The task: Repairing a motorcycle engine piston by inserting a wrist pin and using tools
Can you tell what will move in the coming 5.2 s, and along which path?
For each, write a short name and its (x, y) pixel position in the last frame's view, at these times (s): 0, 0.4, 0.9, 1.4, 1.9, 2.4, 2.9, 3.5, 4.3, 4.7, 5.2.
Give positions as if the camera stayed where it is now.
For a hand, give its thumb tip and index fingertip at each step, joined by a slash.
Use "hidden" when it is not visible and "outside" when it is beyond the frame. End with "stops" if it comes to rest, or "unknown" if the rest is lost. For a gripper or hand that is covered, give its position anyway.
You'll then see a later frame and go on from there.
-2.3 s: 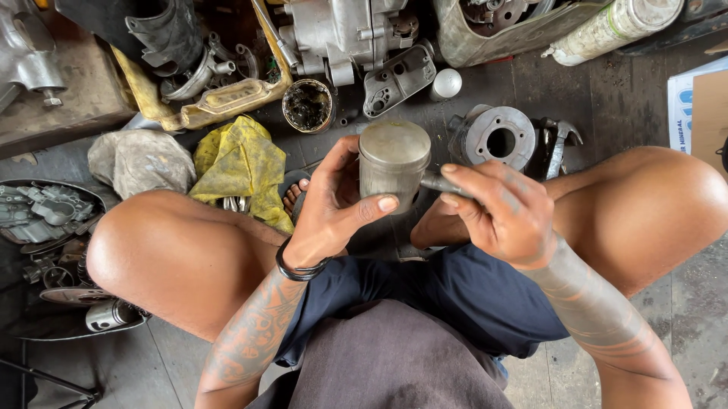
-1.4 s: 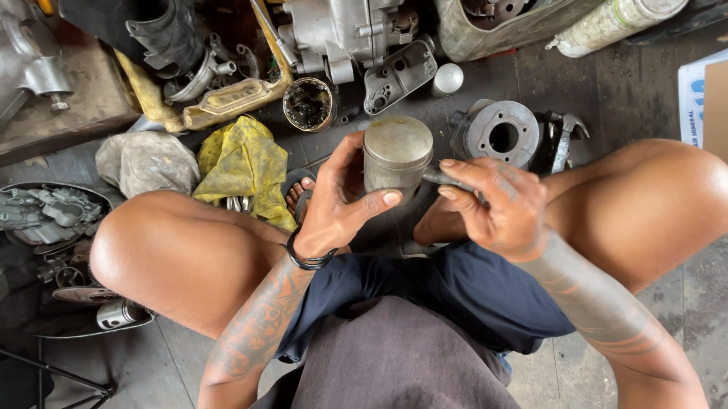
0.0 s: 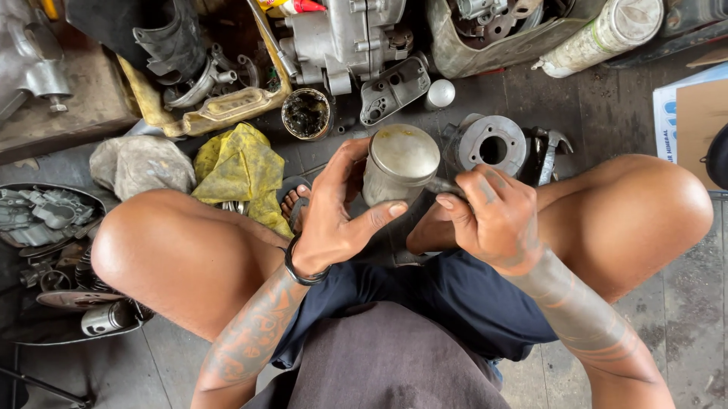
silver engine piston: (399, 166) (380, 145) (385, 172) (394, 175) (400, 181) (401, 183) (403, 185) (401, 183) (367, 146) (309, 126) (346, 138)
steel wrist pin: (446, 187) (455, 179) (491, 184) (493, 185) (473, 197) (458, 203) (456, 205) (447, 203) (406, 134) (338, 98) (363, 94)
left hand: (409, 210)/(390, 147) (390, 188)/(366, 130) (359, 193)/(395, 152) (366, 189)/(403, 159) (382, 199)/(403, 164) (386, 206)/(404, 159) (390, 207)/(398, 161) (399, 211)/(395, 171) (347, 152)/(374, 140) (293, 140)/(325, 119) (324, 141)/(358, 126)
right hand: (442, 196)/(456, 189) (459, 191)/(473, 189) (497, 202)/(488, 178) (484, 208)/(492, 176) (465, 205)/(473, 186) (458, 207)/(470, 194) (463, 201)/(469, 191) (457, 205)/(456, 198) (481, 198)/(499, 117) (503, 158)/(524, 113) (480, 161)/(495, 118)

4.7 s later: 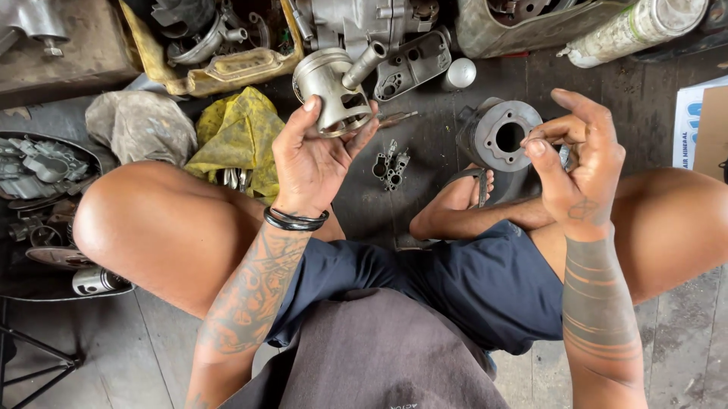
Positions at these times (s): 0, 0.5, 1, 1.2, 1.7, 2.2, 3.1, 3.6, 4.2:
silver engine piston: (331, 92) (367, 109) (371, 118) (371, 119) (381, 126) (387, 130) (324, 116) (377, 120) (407, 120)
steel wrist pin: (364, 65) (390, 63) (395, 70) (398, 72) (417, 95) (427, 109) (356, 104) (427, 123) (464, 118)
claw hammer: (579, 136) (579, 136) (579, 136) (579, 136) (579, 136) (579, 136) (565, 148) (562, 151) (586, 152)
left hand: (314, 104)/(347, 87) (346, 109)/(380, 99) (347, 116)/(383, 106) (347, 118)/(384, 107) (358, 134)/(391, 121) (365, 144)/(399, 126) (308, 138)/(337, 107) (377, 145)/(371, 103) (423, 156)/(401, 102)
right hand: (531, 141)/(558, 95) (505, 144)/(526, 99) (488, 148)/(504, 104) (487, 151)/(501, 105) (484, 156)/(499, 108) (484, 157)/(498, 109) (561, 120)/(563, 118) (545, 166)/(562, 167) (569, 182)/(565, 156)

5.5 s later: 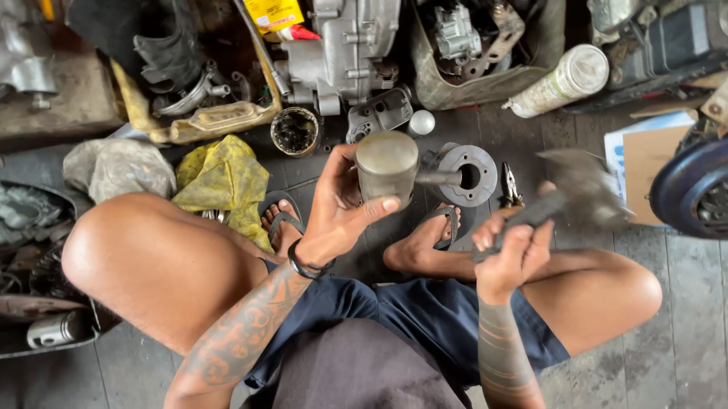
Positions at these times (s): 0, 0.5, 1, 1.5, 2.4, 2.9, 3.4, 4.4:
silver engine piston: (387, 169) (384, 167) (401, 164) (409, 164) (403, 156) (385, 145) (361, 139) (410, 159)
steel wrist pin: (438, 177) (432, 175) (444, 174) (449, 181) (439, 172) (422, 163) (389, 151) (427, 179)
claw hammer: (560, 199) (503, 199) (474, 197) (477, 200) (464, 186) (511, 204) (510, 220) (445, 197)
left hand: (406, 204)/(383, 153) (397, 194)/(378, 154) (413, 193)/(394, 153) (409, 187)/(385, 144) (416, 181)/(397, 143) (379, 160)/(365, 132) (358, 146)/(359, 132) (379, 151)/(389, 140)
right hand: (504, 220)/(493, 221) (474, 231)/(464, 227) (462, 233)/(471, 205) (469, 233)/(457, 232) (444, 230)/(450, 215) (475, 228)/(469, 215) (457, 233)/(484, 216) (450, 228)/(464, 210)

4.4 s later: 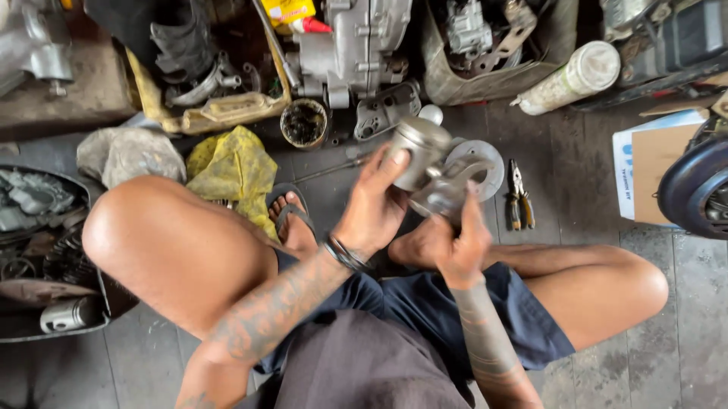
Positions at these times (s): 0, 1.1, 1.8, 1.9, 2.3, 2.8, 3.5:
silver engine piston: (416, 152) (416, 152) (410, 158) (403, 144) (381, 139) (395, 151) (398, 151)
steel wrist pin: (433, 173) hidden hidden hidden (396, 151) hidden hidden
claw hammer: (450, 192) (474, 209) (456, 205) (493, 217) (501, 198) (442, 190) (444, 191)
left hand: (386, 143)/(396, 133) (387, 143)/(401, 140) (390, 150)/(405, 144) (387, 147)/(404, 144) (365, 138)/(385, 134) (373, 142)/(397, 142) (381, 142)/(399, 146)
right hand: (454, 223)/(469, 205) (452, 217)/(491, 195) (440, 224)/(474, 196) (449, 225)/(488, 199) (470, 232)/(472, 211) (433, 221)/(451, 207) (433, 224)/(453, 204)

